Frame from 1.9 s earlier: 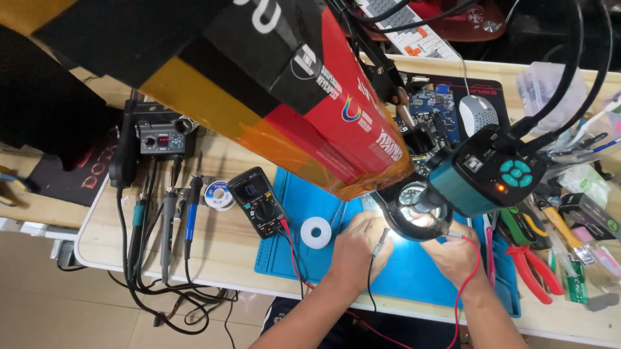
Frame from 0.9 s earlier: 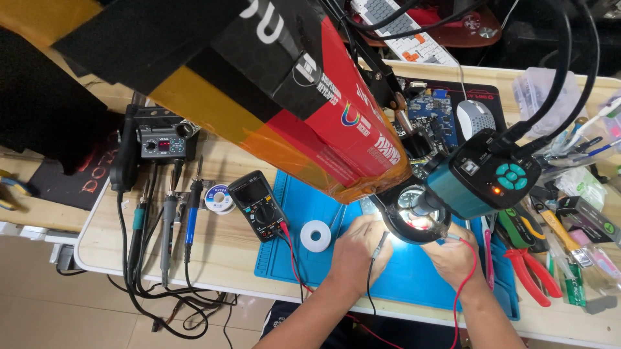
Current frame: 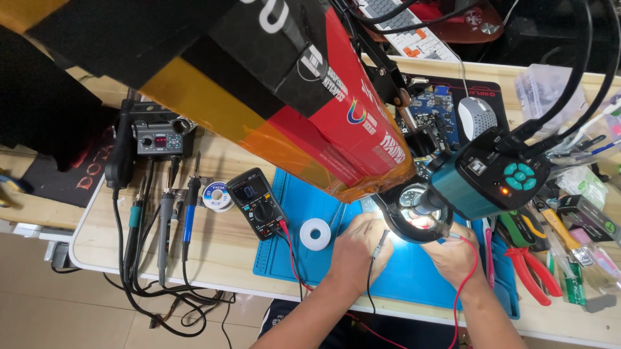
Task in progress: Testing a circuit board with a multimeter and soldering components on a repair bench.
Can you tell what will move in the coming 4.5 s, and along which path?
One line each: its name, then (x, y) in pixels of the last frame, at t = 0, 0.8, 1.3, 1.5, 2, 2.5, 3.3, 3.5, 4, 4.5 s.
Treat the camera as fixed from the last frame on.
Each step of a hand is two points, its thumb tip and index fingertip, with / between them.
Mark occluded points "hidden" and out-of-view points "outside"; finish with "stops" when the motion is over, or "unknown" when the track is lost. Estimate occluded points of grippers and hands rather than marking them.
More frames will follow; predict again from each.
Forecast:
right hand: (420, 233)/(429, 238) (421, 234)/(433, 243) (421, 234)/(433, 242) (421, 235)/(432, 239) (420, 233)/(431, 239) (417, 232)/(428, 237) (418, 235)/(425, 229) (418, 229)/(423, 218) (418, 233)/(428, 237) (432, 233)/(434, 241)

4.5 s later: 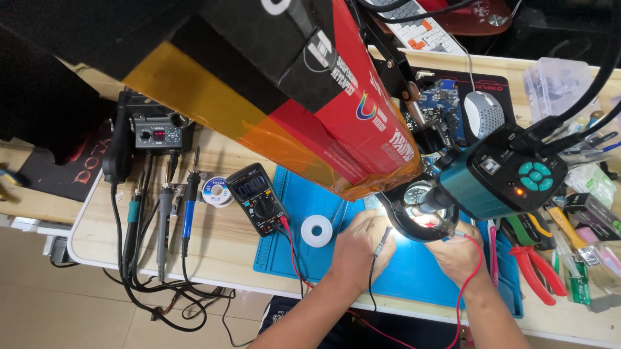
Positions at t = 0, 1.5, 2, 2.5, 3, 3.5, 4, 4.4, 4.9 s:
right hand: (435, 231)/(437, 239) (414, 227)/(420, 217) (416, 226)/(421, 219) (442, 222)/(435, 214) (426, 231)/(434, 235) (423, 228)/(438, 242) (420, 227)/(424, 215) (432, 222)/(431, 209) (421, 225)/(426, 213)

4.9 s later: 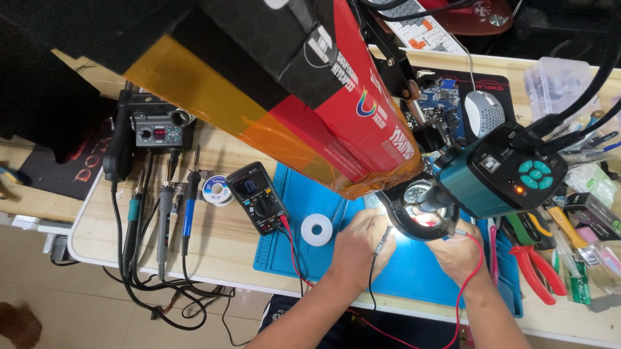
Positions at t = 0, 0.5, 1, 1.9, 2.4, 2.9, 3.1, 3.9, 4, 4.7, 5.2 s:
black multimeter probe: (382, 240) (383, 241) (384, 242) (384, 245) (373, 314) (290, 342) hidden hidden hidden hidden hidden
red multimeter probe: (454, 231) (456, 231) (456, 232) (457, 219) (467, 291) outside (409, 342) (408, 335) (408, 334) (411, 331) (413, 328)
blue-handled soldering iron: (190, 204) (190, 204) (190, 204) (190, 204) (190, 204) (190, 204) (190, 204) (180, 205) (170, 225) outside (483, 312)
left hand: (387, 234)/(386, 228) (389, 236)/(386, 231) (388, 235)/(387, 229) (398, 232)/(387, 238) (398, 294)/(398, 284) outside/(306, 324) (238, 321)/(250, 313) (183, 230)/(184, 232) (175, 249)/(165, 266) outside (382, 240)/(374, 186)
right hand: (420, 225)/(425, 213) (417, 226)/(421, 214) (426, 225)/(426, 213) (425, 219)/(430, 214) (461, 321)/(454, 312) outside/(401, 339) outside/(398, 331) outside/(395, 334) outside/(390, 336) outside (483, 313)/(470, 284)

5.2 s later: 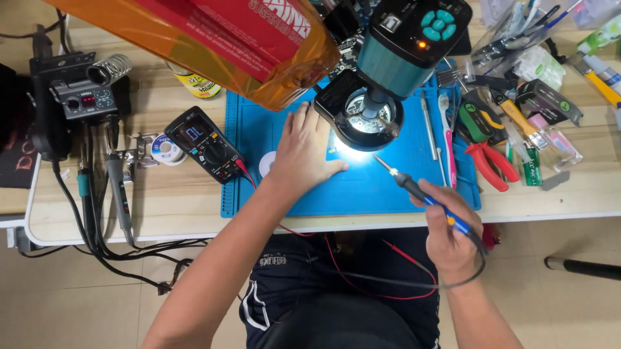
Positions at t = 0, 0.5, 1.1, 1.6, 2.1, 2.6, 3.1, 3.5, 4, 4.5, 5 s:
blue-handled soldering iron: (434, 204) (422, 172) (421, 179) stops
left hand: (344, 167)/(327, 113) (346, 145)/(325, 103) (341, 147)/(325, 97) (338, 121)/(327, 98) (341, 140)/(321, 99) (341, 139)/(321, 94) (303, 88)/(321, 95) (343, 141)/(326, 99) (341, 141)/(323, 90) (341, 142)/(323, 96) (341, 140)/(322, 95)
right hand: (433, 205)/(421, 183) (400, 161)/(398, 152) (407, 176)/(402, 165) stops

